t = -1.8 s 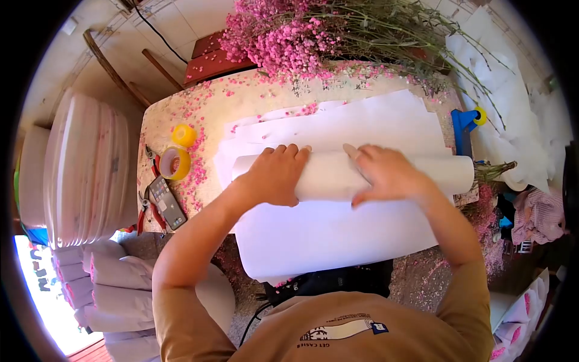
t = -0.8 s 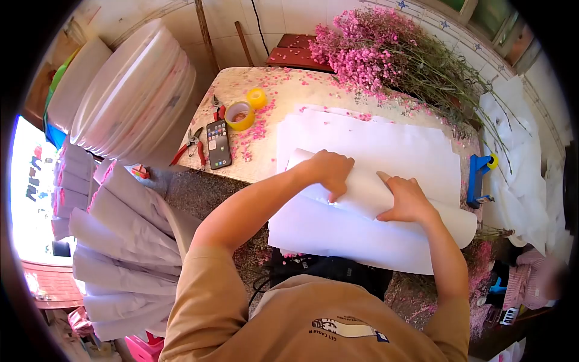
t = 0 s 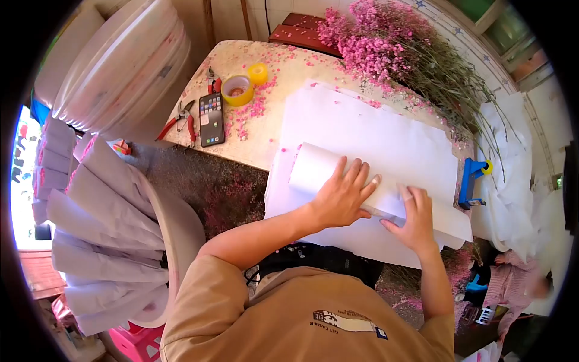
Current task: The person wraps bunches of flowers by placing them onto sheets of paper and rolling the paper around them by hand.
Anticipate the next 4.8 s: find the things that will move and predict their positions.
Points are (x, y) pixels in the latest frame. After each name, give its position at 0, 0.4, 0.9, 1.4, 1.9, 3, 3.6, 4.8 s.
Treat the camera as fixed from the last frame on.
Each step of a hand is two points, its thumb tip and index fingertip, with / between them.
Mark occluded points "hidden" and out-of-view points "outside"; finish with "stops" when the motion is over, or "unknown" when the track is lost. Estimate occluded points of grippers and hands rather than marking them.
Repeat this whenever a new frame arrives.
pink bouquet wrapped in white paper: (375, 192) (342, 182) (342, 177) (343, 178) (341, 179) (420, 204) (397, 202) (421, 209)
left hand: (367, 216)/(377, 176) (367, 213)/(373, 183) (367, 209)/(375, 179) (371, 206)/(374, 175) (373, 210)/(377, 176) (362, 218)/(392, 179) (357, 216)/(384, 179) (382, 186)/(381, 165)
right hand: (389, 223)/(401, 186) (376, 223)/(381, 167) (380, 223)/(381, 164) (382, 224)/(380, 165) (382, 223)/(380, 166) (494, 194)/(490, 199) (482, 208)/(476, 214) (491, 190)/(489, 194)

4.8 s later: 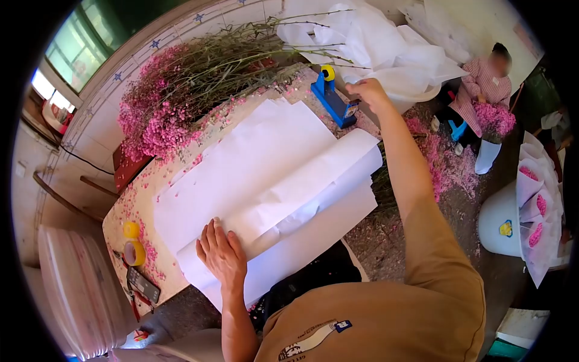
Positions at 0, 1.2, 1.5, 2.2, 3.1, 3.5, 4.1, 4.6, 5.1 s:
pink bouquet wrapped in white paper: (288, 201) (241, 240) (251, 230) (283, 204) (263, 188) (256, 205) (234, 201) (264, 199) (285, 162)
left hand: (231, 234)/(217, 221) (184, 271)/(189, 271) (188, 273)/(192, 274) (263, 236)/(255, 203) (255, 187)/(258, 172) (313, 200)/(302, 171) (288, 175)/(301, 159) (317, 181)/(308, 160) (343, 149)/(342, 137)
right hand: (347, 87)/(351, 92) (206, 270)/(215, 259) (204, 269)/(193, 238) (292, 215)/(271, 193) (326, 157)/(320, 152) (330, 175)/(318, 155) (319, 167)/(292, 143) (330, 171)/(318, 157) (347, 92)/(349, 96)

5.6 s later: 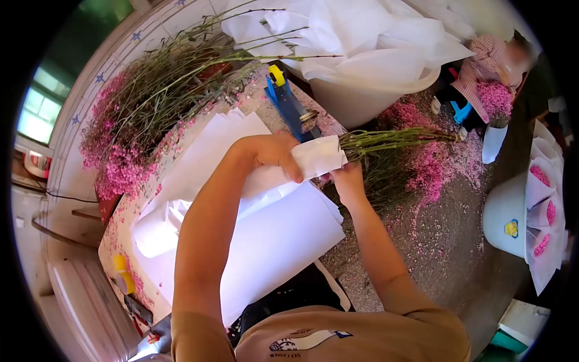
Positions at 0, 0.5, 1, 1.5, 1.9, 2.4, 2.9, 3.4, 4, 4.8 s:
pink bouquet wrapped in white paper: (253, 183) (246, 194) (225, 224) (199, 250) (177, 260) (256, 308) (210, 301) outside hidden hidden
left hand: (295, 184)/(304, 171) (307, 182)/(318, 156) (313, 192)/(308, 153) (257, 283)/(254, 268) (170, 282)/(178, 263) (274, 350)/(244, 300) (267, 332)/(239, 293) unknown
right hand: (322, 166)/(322, 163) (325, 136)/(325, 139) (320, 151)/(324, 134) (300, 251)/(280, 195) (196, 275)/(178, 239) (276, 334)/(270, 280) (222, 342)/(190, 299) (113, 291)/(118, 284) (145, 295)/(147, 290) outside/(185, 336)

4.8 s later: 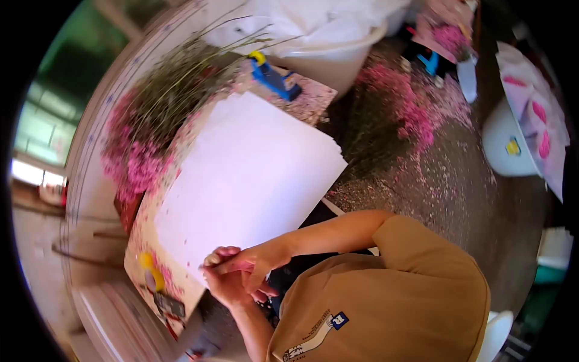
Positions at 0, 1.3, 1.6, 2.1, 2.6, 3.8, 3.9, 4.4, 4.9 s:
bunch of pink flowers: hidden (373, 129) (374, 112) (427, 49) (442, 11) (180, 214) (180, 214) (195, 250) (169, 243)
left hand: (202, 270)/(218, 258) (267, 165)/(271, 160) (269, 159)/(274, 155) (224, 244)/(224, 237) (220, 295)/(207, 296) (213, 263)/(219, 251) (207, 262)/(213, 249) (230, 255)/(226, 243) (191, 249)/(172, 230)
right hand: (251, 292)/(210, 272) (339, 143)/(345, 153) (355, 128)/(350, 128) (460, 27)/(459, 28) (432, 78)/(426, 87) (167, 116)/(181, 111) (148, 144)/(168, 138) (189, 248)/(176, 231) (202, 271)/(167, 251)

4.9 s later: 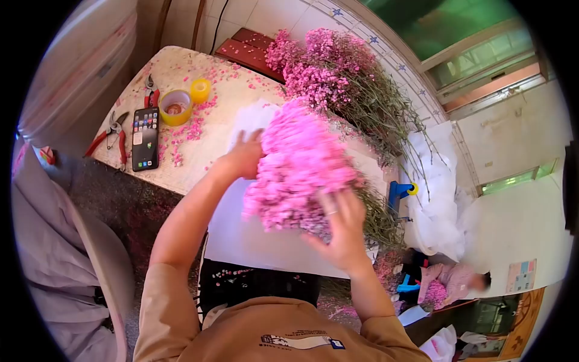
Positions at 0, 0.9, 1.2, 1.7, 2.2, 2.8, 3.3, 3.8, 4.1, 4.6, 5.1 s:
bunch of pink flowers: (312, 176) (334, 188) (324, 206) (364, 229) (377, 234) (382, 229) (377, 229) (367, 223) (338, 218) (289, 202) (299, 207)
single pink flower stem: hidden hidden hidden hidden hidden hidden hidden hidden (420, 249) outside (449, 47)
left hand: (262, 177)/(278, 145) (326, 250)/(323, 223) (297, 260)/(297, 247) (349, 214)/(364, 210) (405, 244)/(408, 243) (412, 226)/(415, 227) (415, 244)/(412, 242) (398, 245)/(398, 248) (423, 231)/(425, 236) unknown
right hand: (303, 235)/(324, 190) (370, 203)/(371, 170) (330, 231)/(341, 196) (346, 251)/(366, 228) (379, 269)/(386, 264) (415, 253)/(415, 249) (403, 237)/(408, 234) (396, 232)/(398, 234) (398, 231)/(401, 234) stops

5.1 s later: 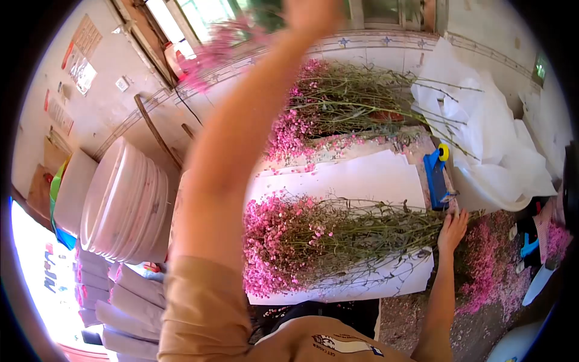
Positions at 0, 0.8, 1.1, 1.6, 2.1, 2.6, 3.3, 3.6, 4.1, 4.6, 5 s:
bunch of pink flowers: (330, 240) (254, 257) (259, 252) (273, 258) (264, 259) (269, 258) (270, 259) (246, 267) (258, 266) (272, 260) (295, 227)
white paper sheet: (335, 222) (335, 222) (335, 222) (335, 222) (335, 222) (335, 222) (335, 222) (345, 229) (341, 235) (345, 275) (348, 241)
left hand: outside (272, 299)/(287, 294) (251, 283)/(269, 272) (286, 280)/(294, 269) (266, 266)/(275, 262) (263, 293)/(266, 285) (261, 300)/(258, 287) (279, 302)/(277, 297) (253, 299)/(253, 291) (254, 269)/(250, 263) (256, 241)/(253, 237)
right hand: (450, 215)/(459, 208) (260, 226)/(272, 201) (263, 208)/(267, 211) (284, 267)/(274, 227) (280, 262)/(271, 239) (280, 264)/(269, 236) (278, 262)/(271, 233) (255, 271)/(249, 240) (260, 263)/(257, 237) (253, 245)/(256, 211) (300, 264)/(281, 224)

